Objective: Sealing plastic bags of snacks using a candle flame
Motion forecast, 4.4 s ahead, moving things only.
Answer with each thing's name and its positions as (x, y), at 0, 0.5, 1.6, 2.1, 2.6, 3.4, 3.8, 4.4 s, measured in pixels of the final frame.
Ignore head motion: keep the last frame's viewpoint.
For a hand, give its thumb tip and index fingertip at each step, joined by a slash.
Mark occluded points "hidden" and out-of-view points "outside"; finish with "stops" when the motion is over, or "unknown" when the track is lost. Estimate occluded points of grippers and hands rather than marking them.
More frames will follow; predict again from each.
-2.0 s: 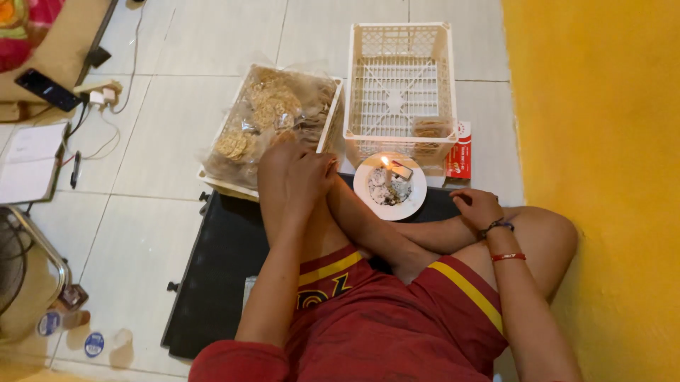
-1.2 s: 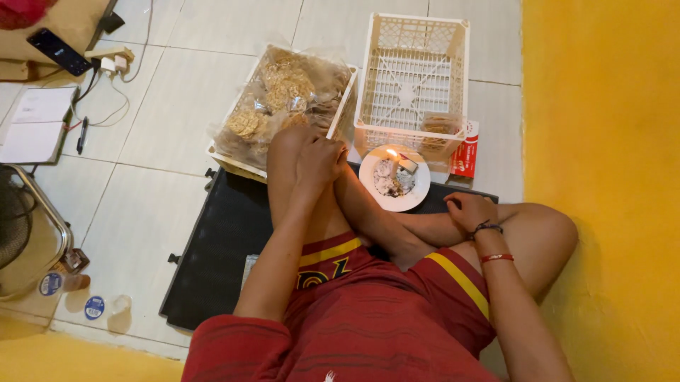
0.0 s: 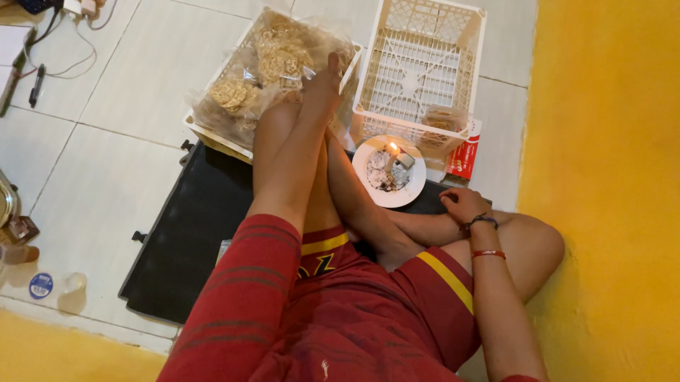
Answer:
clear plastic bag of round crackers: hidden hidden (322, 39) (322, 54) (317, 77) (373, 186) (390, 232) (393, 215)
left hand: (333, 96)/(335, 62) (321, 70)/(325, 71) (312, 49)/(314, 48) (302, 66)/(302, 60) (303, 78)/(302, 75) (347, 143)/(351, 140) (396, 194)/(398, 190) (392, 210)/(400, 199)
right hand: (444, 198)/(440, 198) (442, 197)/(439, 196) (429, 181)/(427, 180) (431, 188)/(428, 182) (436, 191)/(433, 186) (448, 186)/(444, 176) (391, 221)/(389, 210) (435, 166)/(437, 161)

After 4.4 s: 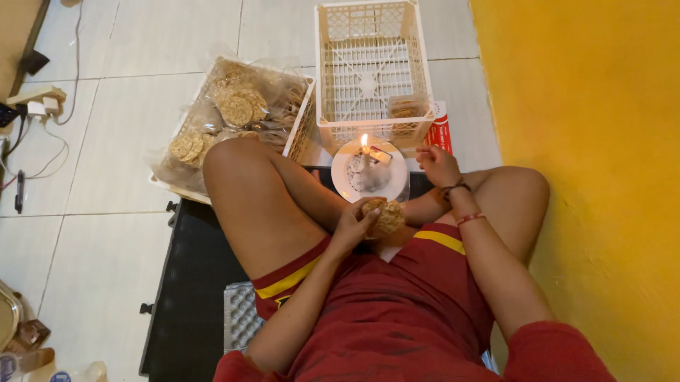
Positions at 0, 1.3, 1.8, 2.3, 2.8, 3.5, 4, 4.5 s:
clear plastic bag of round crackers: (385, 213) (388, 217) (393, 229) (383, 225) (368, 231) (369, 237) (355, 229) (330, 214)
white plate with lit candle: (369, 171) (383, 169) (384, 169) (389, 165) (395, 165) (393, 161) (399, 152) (402, 176)
left hand: (382, 209)/(386, 196) (383, 211)/(386, 199) (391, 221)/(397, 207) (378, 215)/(381, 202) (361, 222)/(363, 211) (364, 231)/(365, 223) (348, 224)/(350, 220) (324, 212)/(321, 207)
right hand: (414, 155)/(415, 149) (416, 171)/(415, 157) (412, 165)/(413, 162) (418, 153)/(421, 148) (426, 151)/(431, 146) (429, 145)/(429, 142) (436, 136)/(436, 133) (432, 157)/(433, 155)

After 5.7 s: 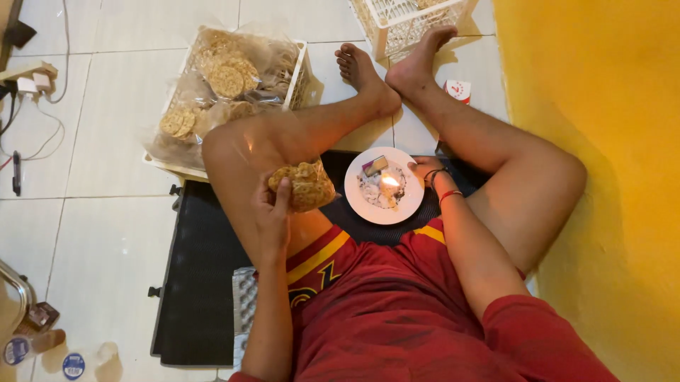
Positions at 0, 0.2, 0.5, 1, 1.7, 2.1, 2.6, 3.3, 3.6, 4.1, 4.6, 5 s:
clear plastic bag of round crackers: (300, 178) (305, 168) (314, 159) (314, 136) (321, 163) (327, 198) (343, 195) (343, 174) (333, 174) (315, 166) (332, 177) (357, 195)
white plate with lit candle: (385, 186) (372, 167) stops
nearly empty white plastic crate: (411, 17) (411, 17) (411, 17) outside outside (383, 31) (387, 49) (385, 44) (388, 43) (379, 33) stops
white crate full of snack bags: (228, 98) (228, 98) (228, 98) (228, 98) (228, 98) (228, 98) (228, 98) (228, 98) (228, 98) (228, 98) (228, 98) (207, 84)
left hand: (284, 180)/(285, 171) (289, 169)/(288, 157) (298, 155)/(299, 146) (302, 134)/(307, 131) (310, 159)/(316, 157) (317, 195)/(323, 187) (332, 195)/(338, 187) (331, 172)/(336, 164) (320, 174)/(325, 165) (300, 167)/(301, 156) (321, 177)/(323, 167) (218, 160)/(222, 155)
right hand: (408, 160)/(411, 157) (411, 153)/(412, 152) (408, 78)/(407, 75) (407, 21)/outside (376, 39)/(356, 22) (386, 80)/(375, 76) (371, 99)/(366, 94) (375, 102)/(371, 96) (374, 103)/(370, 96) (428, 63)/(418, 54) (359, 169)/(337, 156) (368, 201)/(362, 182)

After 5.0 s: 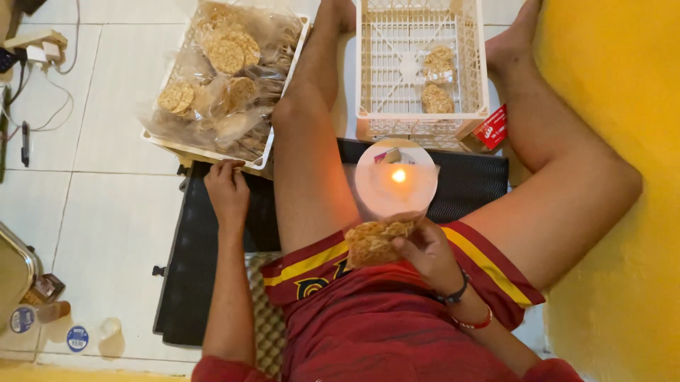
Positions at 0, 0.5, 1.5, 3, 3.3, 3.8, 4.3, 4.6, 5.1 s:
clear plastic bag of round crackers: (385, 231) (392, 233) (391, 236) (396, 236) (415, 230) (452, 202) (401, 228) (404, 227) (392, 220)
white crate full of snack bags: (227, 84) (230, 92) (235, 112) (223, 134) (222, 131) (218, 125) stops
left hand: (239, 171)/(243, 166) (265, 178)/(260, 169) (286, 194)/(283, 181) (212, 198)/(186, 222) (210, 201)/(177, 216) (182, 218)/(166, 231) (389, 227)/(394, 218) (385, 219)/(394, 221) (381, 212)/(392, 214)
right hand: (395, 239)/(391, 218) (403, 240)/(397, 222) (406, 243)/(399, 225) (409, 244)/(406, 223) (422, 239)/(420, 225) (467, 210)/(467, 199) (400, 245)/(400, 227) (416, 237)/(414, 220) (409, 219)/(407, 213)

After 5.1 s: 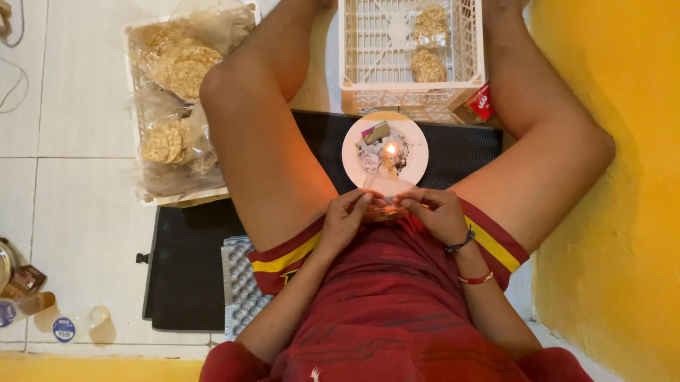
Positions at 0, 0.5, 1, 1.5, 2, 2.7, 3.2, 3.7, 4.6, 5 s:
left hand: (372, 195)/(384, 196) (370, 187)/(384, 189) (366, 189)/(380, 194) (365, 189)/(379, 196) (362, 186)/(377, 193) (373, 185)/(389, 189) (374, 186)/(384, 186) (375, 187)/(386, 187) (374, 189)/(385, 190) (373, 179)/(386, 180)
right hand: (402, 201)/(400, 195) (399, 195)/(391, 192) (414, 179)/(405, 181) (390, 205)/(391, 203) (394, 191)/(393, 189) (402, 193)/(392, 180) (397, 192)/(388, 182) (398, 188)/(389, 180) (395, 189)/(387, 180) (398, 181)/(390, 173)

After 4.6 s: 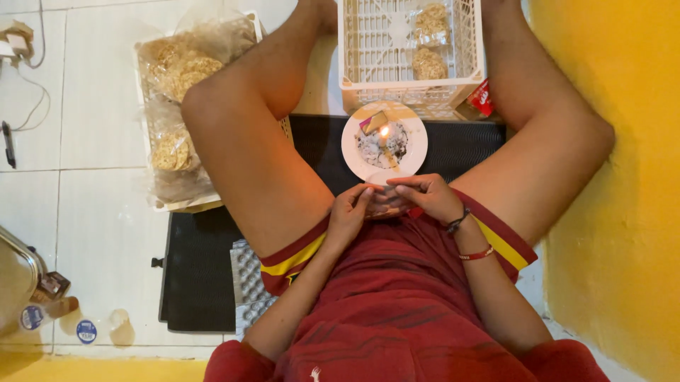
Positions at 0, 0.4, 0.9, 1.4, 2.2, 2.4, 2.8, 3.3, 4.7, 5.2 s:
left hand: (374, 187)/(386, 188) (373, 177)/(387, 178) (378, 172)/(391, 175) (370, 176)/(382, 164) (367, 171)/(373, 168) (368, 171)/(376, 170) (374, 177)/(384, 174) (382, 176)/(386, 172) stops
right hand: (397, 186)/(389, 178) (399, 179)/(391, 170) (403, 178)/(395, 169) (406, 182)/(398, 171) (413, 172)/(405, 169) (420, 167)/(399, 160) (397, 180)/(389, 173) (396, 181)/(389, 174) (398, 180)/(391, 170) (403, 183)/(394, 173)

